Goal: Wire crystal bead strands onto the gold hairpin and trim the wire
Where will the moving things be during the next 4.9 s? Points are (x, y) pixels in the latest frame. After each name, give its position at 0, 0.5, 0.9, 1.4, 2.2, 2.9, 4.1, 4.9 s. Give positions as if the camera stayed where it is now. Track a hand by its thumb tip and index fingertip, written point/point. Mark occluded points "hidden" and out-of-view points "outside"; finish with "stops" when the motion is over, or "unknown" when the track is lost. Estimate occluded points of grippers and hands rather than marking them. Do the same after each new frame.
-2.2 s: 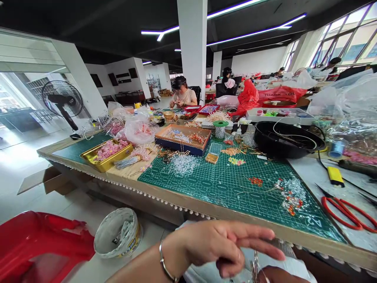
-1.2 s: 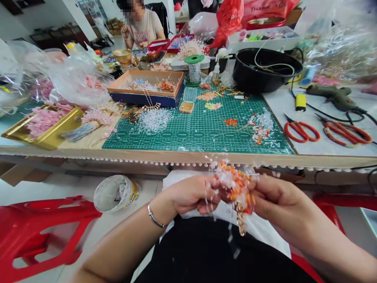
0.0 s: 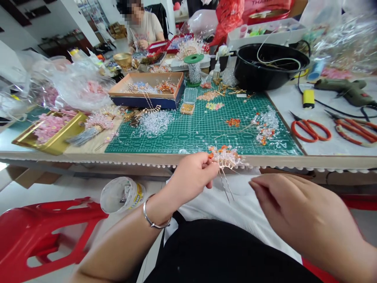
gold hairpin with orange and clear crystal beads: (224, 162) (211, 144) (214, 122) (250, 50) (268, 18) (274, 17) (253, 130) (265, 151)
red-handled scissors: (309, 129) (309, 129) (309, 129) (315, 119) (310, 49) (305, 53) (303, 116) (303, 116)
left hand: (217, 166)/(211, 176) (207, 152)/(203, 166) (207, 121)/(204, 139) (249, 47)/(236, 77) (269, 16)/(258, 44) (275, 15)/(265, 40) (245, 130)/(237, 153) (265, 154)/(249, 173)
right hand: (257, 184)/(258, 191) (302, 197)/(293, 192) (344, 128)/(348, 124) (311, 113)/(306, 115) (298, 29)/(297, 57) (302, 25)/(289, 56) unknown

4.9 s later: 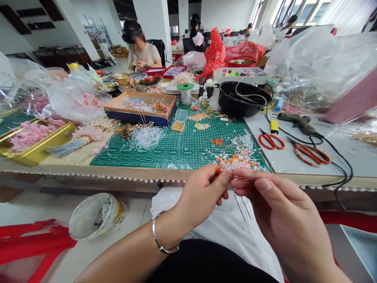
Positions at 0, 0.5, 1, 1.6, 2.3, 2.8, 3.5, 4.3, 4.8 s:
gold hairpin with orange and clear crystal beads: (234, 168) (231, 175) (233, 179) (231, 180) (231, 179) (233, 180) (234, 181) (227, 180) (227, 180)
left hand: (235, 171)/(225, 187) (231, 183)/(226, 187) (225, 182)/(221, 188) (224, 182)/(219, 188) (224, 181)/(218, 188) (225, 182)/(217, 189) stops
right hand: (257, 181)/(248, 177) (244, 196)/(243, 191) (241, 214)/(234, 205) (245, 204)/(245, 193) (237, 196)/(242, 204) (242, 193)/(247, 207) (241, 194)/(241, 203) (237, 190)/(232, 189) (238, 189)/(236, 189)

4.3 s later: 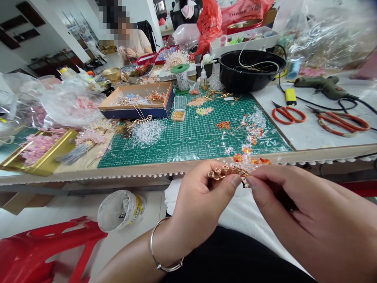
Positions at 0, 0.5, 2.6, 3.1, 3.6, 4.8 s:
gold hairpin with orange and clear crystal beads: (240, 169) (240, 169) (225, 159) (238, 164) (230, 160) (236, 161)
left hand: (242, 174)/(233, 178) (240, 173)/(233, 177) (217, 156)/(214, 165) (233, 166)/(227, 172) (224, 159)/(220, 166) (227, 164)/(220, 171)

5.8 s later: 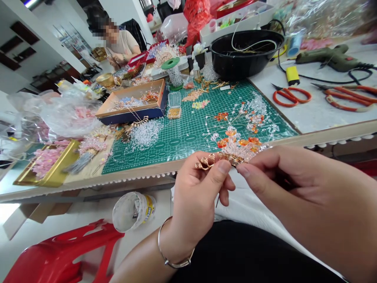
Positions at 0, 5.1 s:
gold hairpin with orange and clear crystal beads: (234, 154) (308, 254)
left hand: (228, 159)/(221, 168) (289, 254)/(286, 248)

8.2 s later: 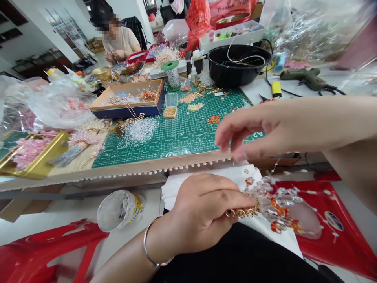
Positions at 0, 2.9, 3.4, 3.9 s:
gold hairpin with orange and clear crystal beads: (264, 208) (270, 238) (266, 230) (270, 232)
left hand: (246, 212)/(257, 207) (255, 236)/(254, 234) (272, 244)/(244, 213) (269, 234)/(241, 207)
right hand: (237, 153)/(229, 148) (266, 215)/(275, 227) (257, 208)/(260, 216) (261, 203)/(260, 221)

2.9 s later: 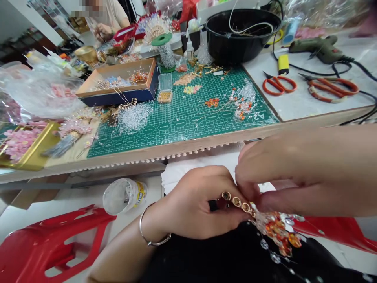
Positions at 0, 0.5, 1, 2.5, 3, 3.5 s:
gold hairpin with orange and clear crystal beads: (266, 222) (263, 214) (266, 216) (258, 193) (241, 146) (216, 11)
left hand: (250, 220)/(249, 218) (268, 228)/(240, 197) (265, 219)/(237, 192) (255, 182)/(236, 186) (232, 156)/(230, 157) (211, 24)/(208, 29)
right hand: (263, 199)/(272, 211) (254, 192)/(256, 200) (258, 187)/(257, 205) (242, 154)/(243, 165) unknown

